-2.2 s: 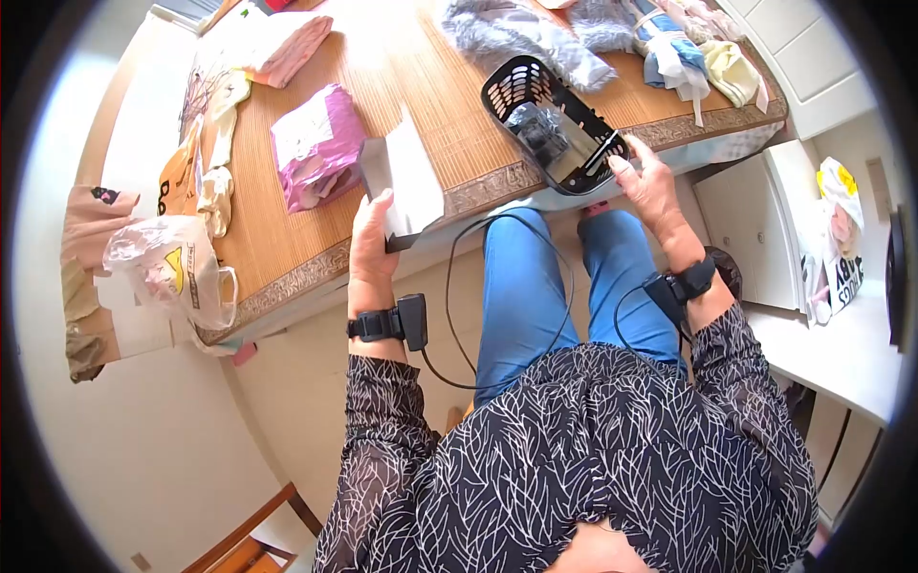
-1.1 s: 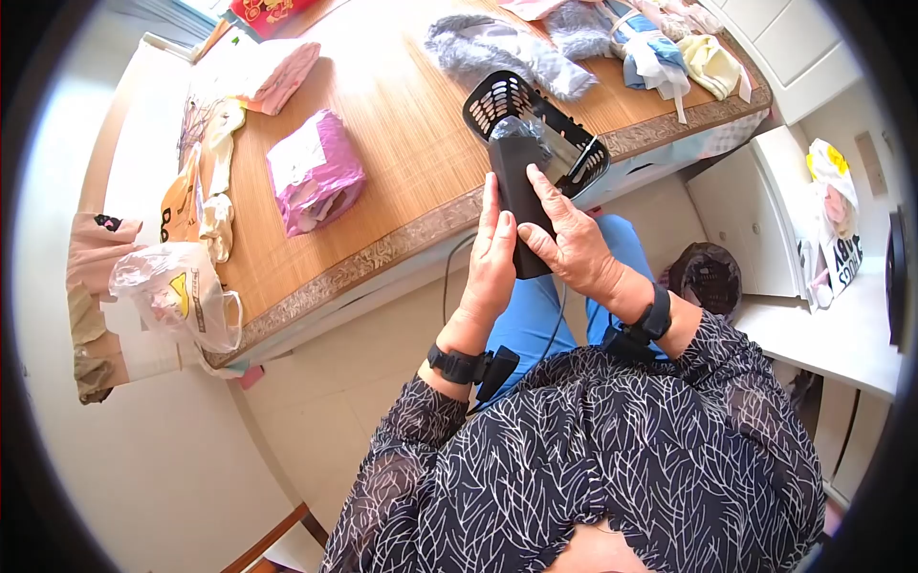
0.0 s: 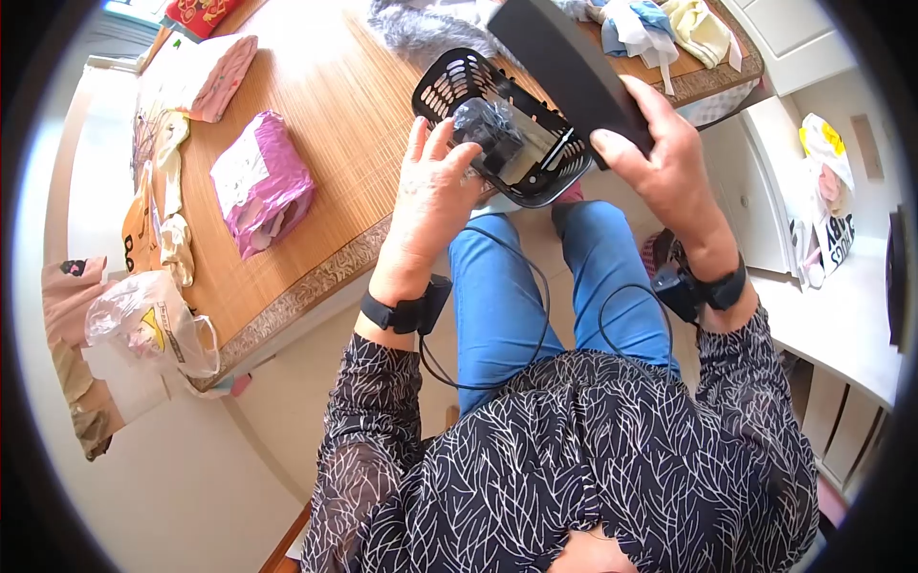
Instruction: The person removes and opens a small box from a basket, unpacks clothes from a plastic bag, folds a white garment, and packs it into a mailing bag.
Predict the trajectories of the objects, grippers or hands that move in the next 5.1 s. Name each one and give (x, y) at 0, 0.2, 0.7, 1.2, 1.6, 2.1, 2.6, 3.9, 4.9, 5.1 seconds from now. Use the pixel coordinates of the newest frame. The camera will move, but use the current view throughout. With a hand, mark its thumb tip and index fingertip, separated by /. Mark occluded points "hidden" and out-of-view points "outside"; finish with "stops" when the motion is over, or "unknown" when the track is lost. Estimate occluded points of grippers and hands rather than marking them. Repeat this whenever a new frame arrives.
small black box: (571, 74) (512, 100) (530, 117) (755, 120) (793, 127) (793, 126) (793, 126) hidden hidden hidden
black plastic basket: (501, 129) (501, 132) (526, 120) (751, 115) (791, 126) stops
white and yellow KKV plastic bag: (823, 160) (823, 160) (823, 160) (823, 160) (823, 160) (823, 160) (819, 143) (364, 207) (391, 188) (354, 218)
small pink and cream garment bundle: (828, 185) (828, 185) (828, 185) (828, 185) (828, 185) (828, 185) hidden hidden hidden (507, 126)
left hand: (477, 183)/(484, 146) (481, 177)/(485, 149) (512, 175)/(511, 159) (512, 205)/(517, 192) (502, 245)/(505, 238) (642, 184)/(634, 169) (579, 271)/(568, 266) (340, 251)/(332, 242) (342, 243)/(346, 235) (311, 275)/(323, 260)
right hand: (604, 135)/(613, 83) (559, 133)/(569, 87) (546, 199)/(551, 190) (742, 167)/(744, 173) (783, 137)/(783, 132) (813, 198)/(810, 194) (829, 154)/(830, 146) (441, 218)/(408, 214) (440, 167)/(434, 156) (452, 112)/(443, 104)

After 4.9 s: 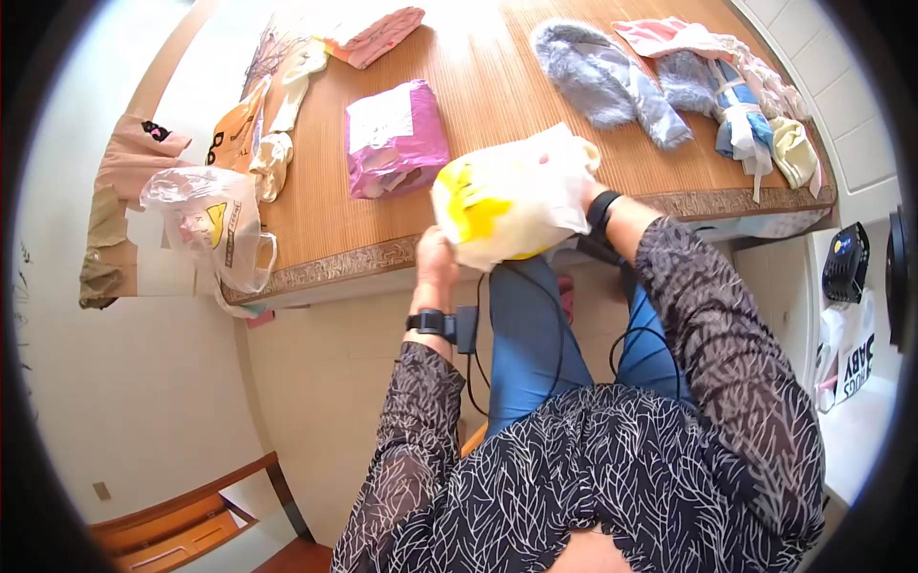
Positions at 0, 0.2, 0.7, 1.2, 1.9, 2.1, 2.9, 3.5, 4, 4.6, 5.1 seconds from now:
white and yellow KKV plastic bag: (509, 198) (464, 210) (452, 222) (471, 228) (472, 236) (439, 228) (448, 213) (464, 68) stops
white knit leg warmer with pompom: hidden (568, 167) (583, 123) (583, 116) (574, 122) (574, 119) (574, 132) (546, 61) (565, 216) (528, 260) (499, 212)
small pink and cream garment bundle: hidden (622, 186) (641, 134) (629, 129) stops
left hand: (446, 226)/(451, 221) (404, 242)/(419, 234) (396, 248)/(411, 237) (428, 259)/(440, 248) (424, 274)/(433, 268) (413, 284)/(424, 274) (406, 270)/(423, 251) (496, 171)/(458, 134) (471, 243)/(518, 232) (413, 255)/(430, 250) (395, 241)/(389, 236)
right hand: (558, 198)/(556, 186) (589, 156)/(583, 147) (624, 82)/(634, 54) (482, 235)/(482, 228) (528, 188)/(519, 176) (548, 177)/(534, 163) (583, 220)/(580, 194) (555, 14)/(543, 9) (669, 127)/(626, 72) (659, 194)/(647, 182) (625, 190)/(621, 171)

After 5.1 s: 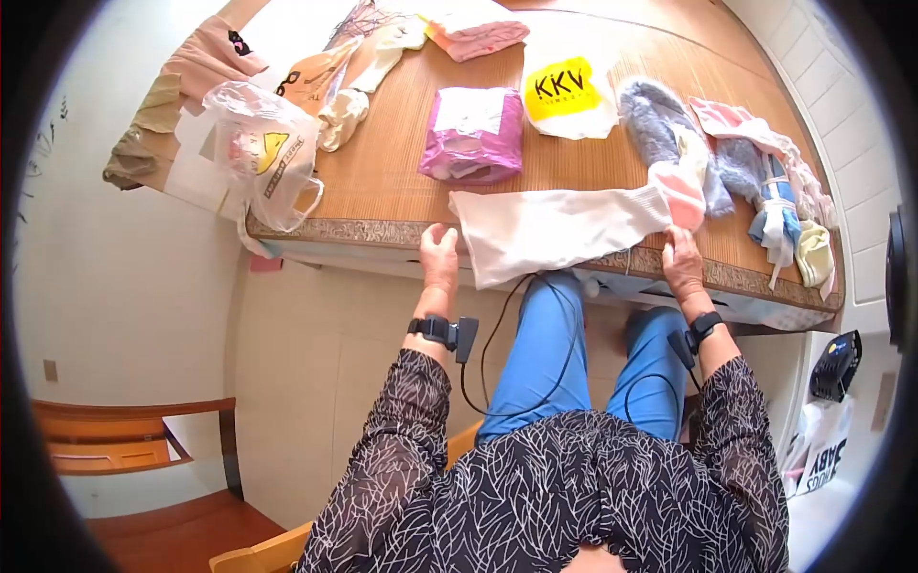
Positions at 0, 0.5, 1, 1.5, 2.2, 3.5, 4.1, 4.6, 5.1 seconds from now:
white knit leg warmer with pompom: (556, 229) (549, 241) (549, 241) (549, 241) (550, 229) (521, 225) stops
purple mailing bag: (472, 135) (472, 135) (472, 135) (472, 135) (472, 135) (475, 129) (479, 125) (503, 149) (507, 155)
left hand: (450, 226)/(442, 221) (559, 534)/(640, 156) (481, 504)/(362, 241) (456, 213)/(450, 181) (495, 282)/(500, 290) (447, 164)/(449, 155) (455, 142)/(459, 120) (506, 173)/(522, 163) (504, 203)/(510, 203)
right hand: (667, 244)/(668, 228) (660, 277)/(658, 263) (663, 287)/(660, 277) (647, 302)/(646, 297) (637, 280)/(634, 289) (571, 205)/(567, 197) (518, 142)/(515, 141) (463, 120)/(452, 107) (520, 184)/(515, 167)

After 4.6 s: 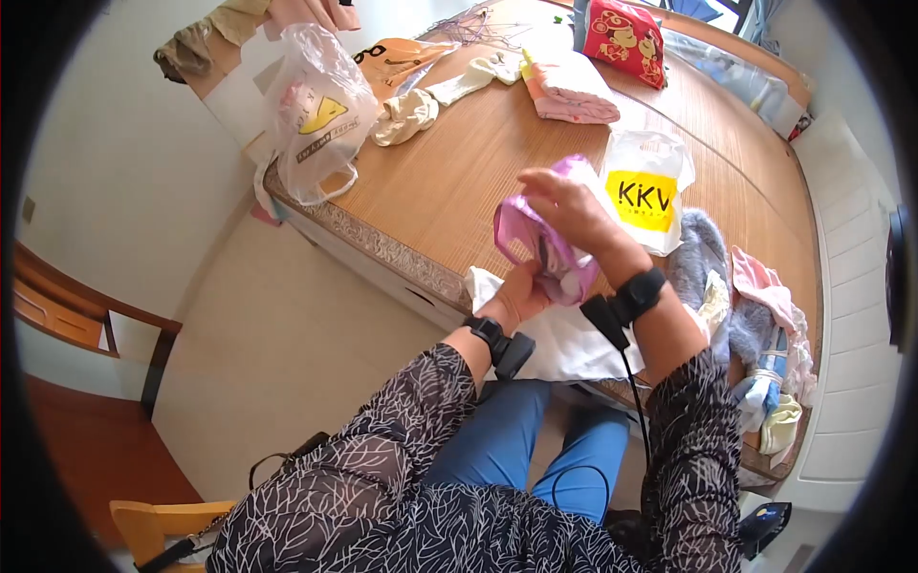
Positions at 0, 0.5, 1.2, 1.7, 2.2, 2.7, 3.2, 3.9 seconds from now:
white knit leg warmer with pompom: hidden hidden hidden hidden (569, 282) (570, 278) (567, 280) (567, 263)
left hand: (544, 257)/(563, 253) (529, 284)/(534, 286) (552, 275)/(556, 268) (563, 252)/(568, 260) (561, 258)/(568, 258) (560, 258)/(566, 261) (562, 257)/(568, 262) (544, 299)/(556, 278)
right hand: (537, 198)/(531, 177) (554, 277)/(557, 259) (597, 251)/(592, 243) (589, 265)/(590, 258) (598, 256)/(602, 249) (586, 303)/(588, 299) (577, 286)/(582, 256) (583, 260)/(583, 254)

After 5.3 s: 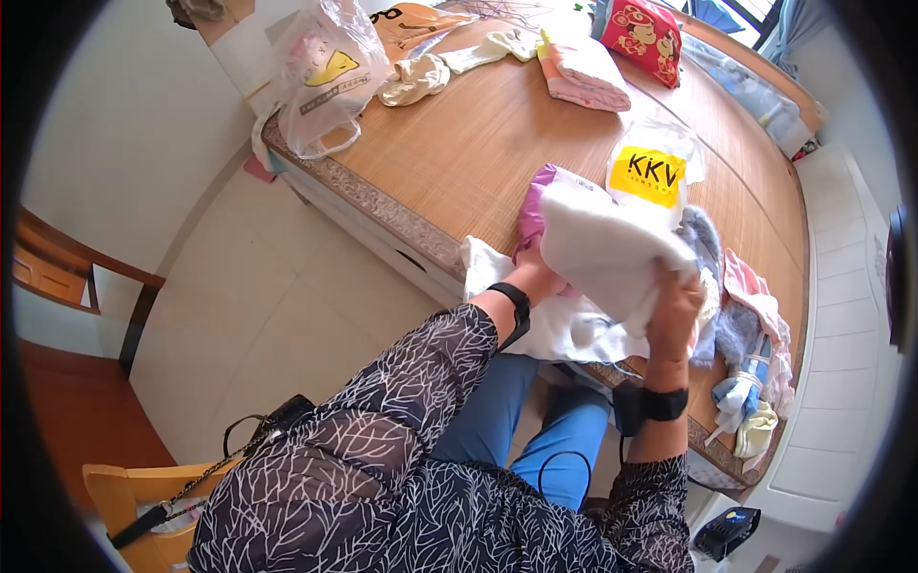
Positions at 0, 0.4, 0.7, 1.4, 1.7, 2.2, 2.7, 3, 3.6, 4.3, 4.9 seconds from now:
purple mailing bag: (542, 208) (555, 209) (544, 189) stops
white knit leg warmer with pompom: (614, 255) (655, 258) (644, 284) (555, 349) (545, 342) (539, 331) (520, 313) (523, 315) (534, 335) (527, 288) (536, 336)
small white knit garment: hidden hidden hidden hidden hidden hidden hidden hidden (472, 263) (465, 335) (393, 108)
left hand: (572, 268)/(568, 257) (567, 256)/(563, 258) (537, 220)/(529, 203) (507, 314)/(524, 311) (496, 311)/(504, 326) (517, 347)/(520, 304) (434, 234)/(452, 234) (432, 243)/(433, 233) (457, 250)/(474, 254) (418, 294)/(446, 288) (335, 78)/(347, 81)
right hand: (660, 260)/(659, 244) (711, 278)/(691, 255) (695, 303)/(681, 284) (619, 357)/(605, 347) (611, 356)/(616, 344) (540, 331)/(538, 330) (550, 365)/(550, 361) (553, 370)/(553, 366) (561, 398)/(556, 388) (601, 406)/(598, 399) (648, 335)/(643, 324)

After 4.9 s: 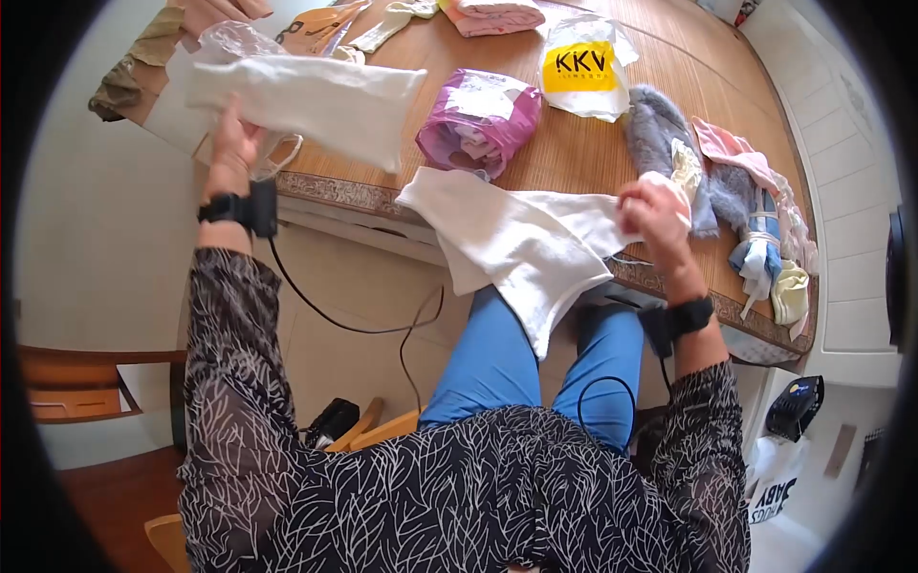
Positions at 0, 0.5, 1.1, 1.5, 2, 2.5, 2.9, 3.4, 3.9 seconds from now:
white knit leg warmer with pompom: (581, 222) (581, 222) (581, 222) (581, 222) (581, 222) (581, 222) (581, 222) (581, 222) (521, 211)
white knit leg warmer with pompom: (514, 251) (516, 251) (483, 228) (491, 143) (549, 262) (542, 264) (520, 252) (538, 227) (529, 220)
small white knit garment: (316, 103) (353, 121) stops
left hand: (250, 98)/(262, 97) (420, 202)/(409, 197) (396, 167)/(422, 149) outside (589, 148)/(587, 128) (465, 270)/(460, 270) (391, 202)/(396, 194) (438, 184)/(430, 180) (434, 197)/(438, 193)
right hand: (626, 211)/(618, 203) (608, 290)/(605, 283) (614, 281)/(609, 271) (541, 233)/(531, 138) (601, 259)/(595, 253) (598, 229)/(600, 237) (589, 272)/(583, 264) (650, 274)/(648, 270) (653, 230)/(658, 233)

